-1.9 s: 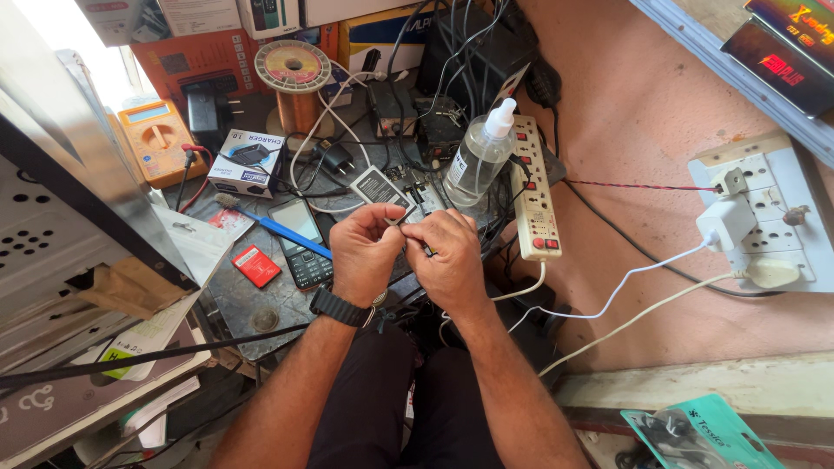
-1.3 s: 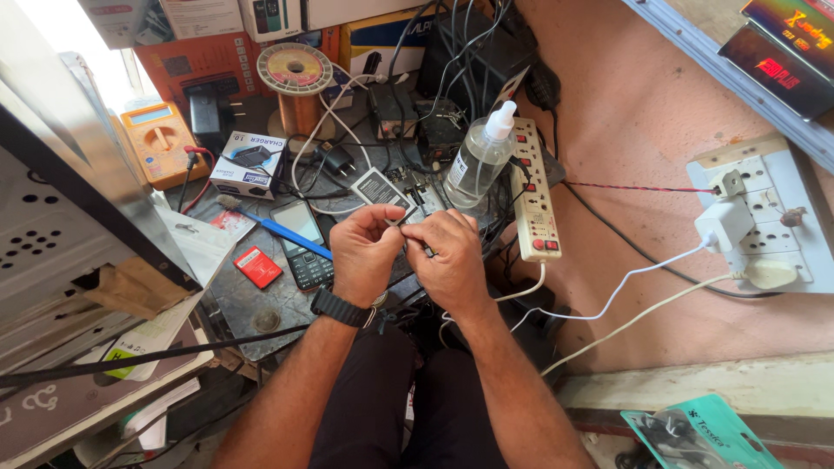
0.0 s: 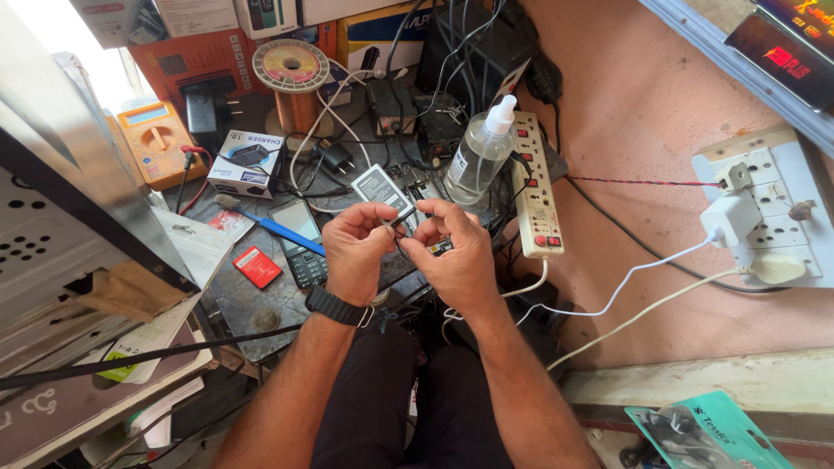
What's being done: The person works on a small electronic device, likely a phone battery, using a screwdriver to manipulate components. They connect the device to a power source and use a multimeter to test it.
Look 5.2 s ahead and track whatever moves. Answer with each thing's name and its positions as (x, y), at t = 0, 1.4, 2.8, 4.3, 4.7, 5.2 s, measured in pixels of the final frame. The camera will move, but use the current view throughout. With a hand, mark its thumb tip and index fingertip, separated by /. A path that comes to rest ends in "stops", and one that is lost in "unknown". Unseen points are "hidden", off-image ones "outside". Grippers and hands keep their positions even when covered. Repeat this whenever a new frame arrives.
right hand: (403, 243)/(418, 206) (447, 237)/(452, 227) (399, 289)/(406, 311) (395, 124)/(358, 109) (374, 114)/(354, 96) (378, 106)/(366, 104)

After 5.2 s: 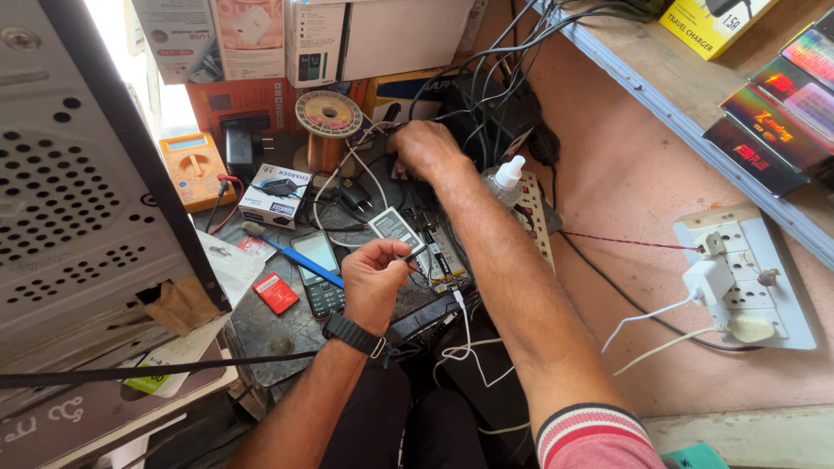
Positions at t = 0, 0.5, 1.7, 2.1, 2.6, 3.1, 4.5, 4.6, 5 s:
right hand: (403, 159)/(392, 156) (395, 168)/(396, 156) (412, 169)/(394, 147) (395, 168)/(389, 168) (378, 176)/(379, 165) (416, 141)/(414, 142) (416, 174)/(421, 165) (414, 174)/(420, 166) (395, 184)/(396, 152)

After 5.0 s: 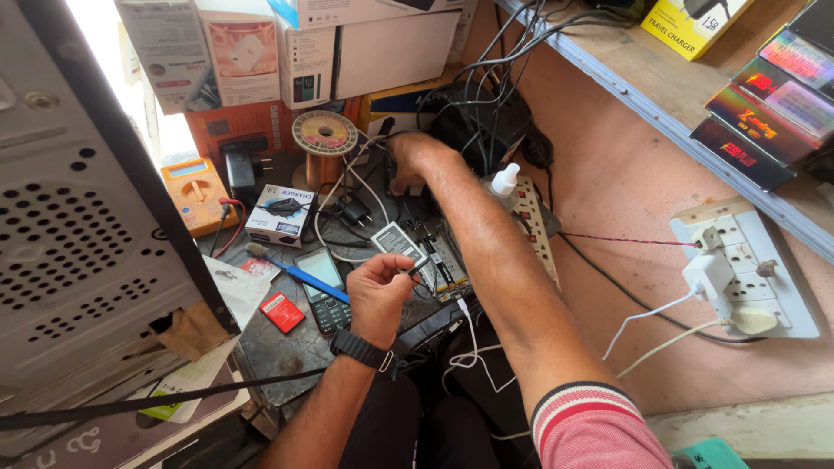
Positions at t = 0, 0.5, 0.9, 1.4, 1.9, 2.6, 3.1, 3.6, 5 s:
right hand: (397, 197)/(396, 166) (398, 194)/(393, 158) (382, 193)/(386, 164) (423, 158)/(412, 157) (428, 162)/(423, 163) (421, 207)/(413, 198) (398, 174)/(392, 160) (391, 148)/(377, 136) (276, 156)/(267, 149)

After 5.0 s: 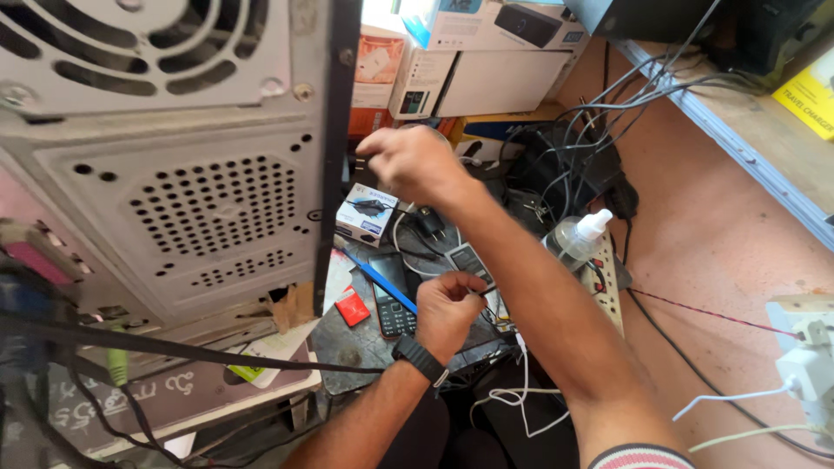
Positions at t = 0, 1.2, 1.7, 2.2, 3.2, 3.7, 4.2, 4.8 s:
large black power adapter: hidden (543, 77) hidden hidden (805, 103) stops
right hand: (379, 162)/(371, 154) (584, 84)/(573, 65) unknown

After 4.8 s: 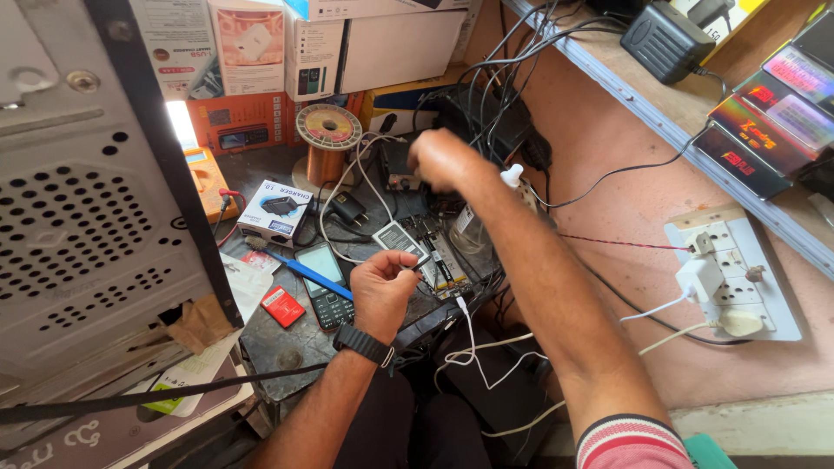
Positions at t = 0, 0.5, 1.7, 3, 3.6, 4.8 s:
thin black cable: hidden hidden (345, 172) (295, 114) (297, 101) (326, 92)
right hand: (420, 175)/(410, 167) (394, 204)/(390, 191) (359, 180)/(359, 171) (313, 114)/(313, 99) (311, 99)/(310, 95) (333, 93)/(332, 91)

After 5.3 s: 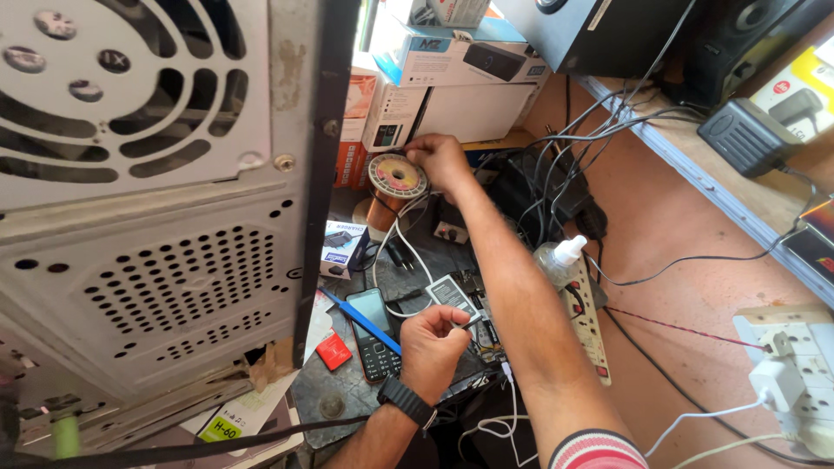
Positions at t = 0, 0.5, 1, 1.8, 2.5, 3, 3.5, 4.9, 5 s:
small black connector with thin wires: (470, 322) (469, 324) (471, 329) (475, 340) (467, 333) (469, 334) (479, 335) stops
thin black cable: (401, 152) (385, 212) (383, 216) (391, 224) stops
right hand: (408, 154)/(405, 150) (409, 176)/(404, 172) (422, 179)/(416, 174) (517, 440)/(521, 429) (480, 405)/(471, 397) (505, 371)/(514, 367) (491, 350)/(481, 319) stops

